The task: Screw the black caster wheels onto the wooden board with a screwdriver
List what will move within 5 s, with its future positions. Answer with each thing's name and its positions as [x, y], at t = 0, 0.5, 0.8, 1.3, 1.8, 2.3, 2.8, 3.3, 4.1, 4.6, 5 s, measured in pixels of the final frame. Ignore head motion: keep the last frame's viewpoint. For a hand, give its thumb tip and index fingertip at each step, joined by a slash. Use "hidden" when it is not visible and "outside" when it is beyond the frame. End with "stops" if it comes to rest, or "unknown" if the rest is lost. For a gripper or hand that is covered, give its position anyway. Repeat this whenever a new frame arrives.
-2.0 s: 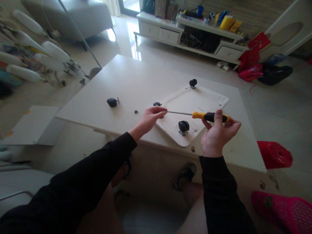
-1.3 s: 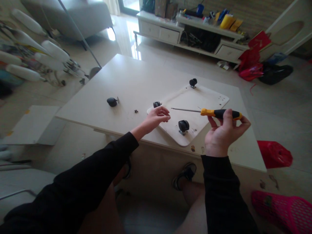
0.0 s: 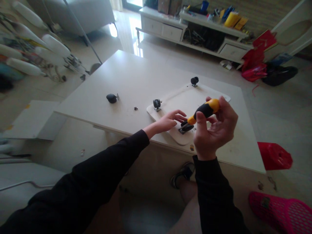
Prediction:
yellow and black screwdriver: [200, 114] [197, 114] [196, 114] [195, 113] [194, 113] [191, 112] [188, 109] [189, 108] [188, 109] [187, 109] [186, 109]
left hand: [174, 127]/[184, 118] [174, 127]/[185, 118] [175, 127]/[185, 118] [175, 127]/[185, 118] [175, 127]/[185, 118] [175, 127]/[185, 118] [174, 126]/[184, 118] [174, 126]/[182, 120] [189, 125]/[187, 122] stops
right hand: [196, 115]/[215, 101] [193, 114]/[212, 100] [191, 114]/[209, 99] [191, 112]/[207, 99] [191, 114]/[209, 99] [186, 114]/[205, 97] [194, 109]/[197, 90] [190, 107]/[199, 92] [200, 107]/[199, 92] [197, 106]/[197, 95] [195, 107]/[196, 93]

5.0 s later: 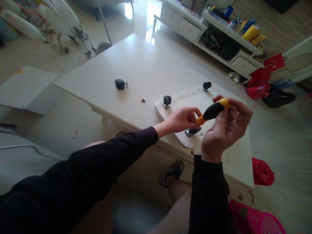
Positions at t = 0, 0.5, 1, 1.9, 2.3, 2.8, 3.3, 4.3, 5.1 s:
yellow and black screwdriver: [210, 114] [209, 113] [208, 113] [209, 114] [210, 114] [209, 113] [210, 113] [209, 111] [226, 123]
left hand: [201, 128]/[201, 120] [200, 129]/[200, 120] [200, 129]/[199, 119] [199, 129]/[199, 120] [199, 129]/[200, 120] [197, 128]/[199, 120] [198, 129]/[200, 121] [199, 129]/[199, 121] [152, 89]/[155, 89]
right hand: [221, 114]/[228, 100] [221, 114]/[225, 101] [214, 111]/[222, 101] [218, 113]/[226, 101] [219, 114]/[227, 101] [218, 113]/[228, 102] [218, 113]/[228, 102] [206, 111]/[232, 103] [244, 133]/[245, 133]

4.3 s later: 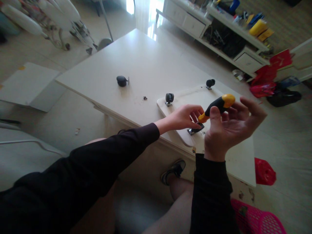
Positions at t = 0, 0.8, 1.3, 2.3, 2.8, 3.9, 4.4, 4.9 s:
yellow and black screwdriver: [214, 109] [229, 121] [230, 127] [232, 128] [225, 125] [222, 124] [220, 126] [225, 134]
small dark screw: hidden hidden hidden [150, 99] [181, 107] [188, 113] [190, 114] [196, 124]
left hand: [202, 127]/[202, 119] [154, 86]/[157, 85] [144, 102]/[146, 100] [149, 101]/[150, 102] [182, 109]/[178, 105] [189, 115]/[185, 112] [191, 117]/[187, 114] [172, 111]/[166, 102]
right hand: [211, 108]/[239, 100] [249, 131]/[249, 132] [247, 136]/[253, 137] [253, 139]/[253, 140] [250, 131]/[248, 135] [248, 128]/[247, 133] [248, 127]/[241, 134] [250, 139]/[244, 139]

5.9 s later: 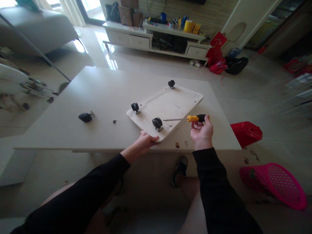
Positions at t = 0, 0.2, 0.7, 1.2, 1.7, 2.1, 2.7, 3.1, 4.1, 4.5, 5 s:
yellow and black screwdriver: [189, 118] [189, 117] [186, 115] [187, 117] [187, 116] [183, 115] [181, 115] [175, 112] [165, 108] [159, 106] [154, 103]
white wooden board: [167, 112] [167, 112] [166, 115] [171, 114] [182, 120] [173, 122] [166, 125] stops
black caster wheel: [154, 124] [152, 123] [137, 119] [142, 117] [158, 120] [149, 122] [144, 123] [142, 123] stops
small dark screw: [163, 120] [163, 119] [159, 117] [161, 119] [163, 117] [158, 117] [153, 123] [149, 125] [144, 127] [143, 129] hidden
right hand: [208, 114]/[203, 116] [207, 112]/[203, 115] [205, 111]/[201, 113] [205, 112]/[202, 115] [205, 111]/[201, 114] [201, 110]/[198, 112] [199, 106]/[198, 110] [188, 102]/[194, 103] [170, 104]/[177, 95] [161, 99]/[167, 87] [155, 96]/[159, 82]

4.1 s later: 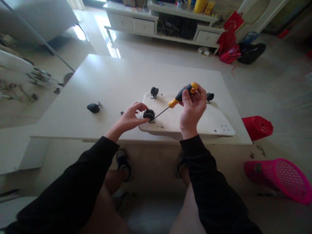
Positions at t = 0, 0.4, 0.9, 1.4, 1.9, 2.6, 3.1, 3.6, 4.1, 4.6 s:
yellow and black screwdriver: [178, 98] [173, 95] [168, 91] [169, 92] [164, 92] stops
right hand: [184, 93]/[192, 83] [177, 86]/[181, 74] [170, 83]/[173, 68] [172, 82]/[175, 69] [163, 84]/[167, 69] [167, 85]/[170, 68] [165, 86]/[169, 69] [160, 88]/[164, 73] [160, 88]/[167, 77] [160, 86]/[167, 76]

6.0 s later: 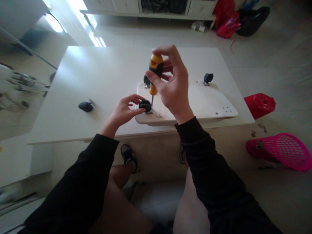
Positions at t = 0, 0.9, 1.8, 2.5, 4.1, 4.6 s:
yellow and black screwdriver: [155, 77] [155, 76] [155, 76] [157, 76] [242, 109] [235, 126]
left hand: [145, 110]/[144, 102] [145, 110]/[144, 102] [145, 110]/[144, 102] [145, 110]/[144, 102] [142, 114]/[139, 115] [141, 114]/[140, 115]
right hand: [149, 71]/[151, 54] [148, 70]/[151, 50] [149, 69]/[152, 50] [150, 71]/[158, 49] [251, 97]/[260, 89] [244, 108]/[244, 110]

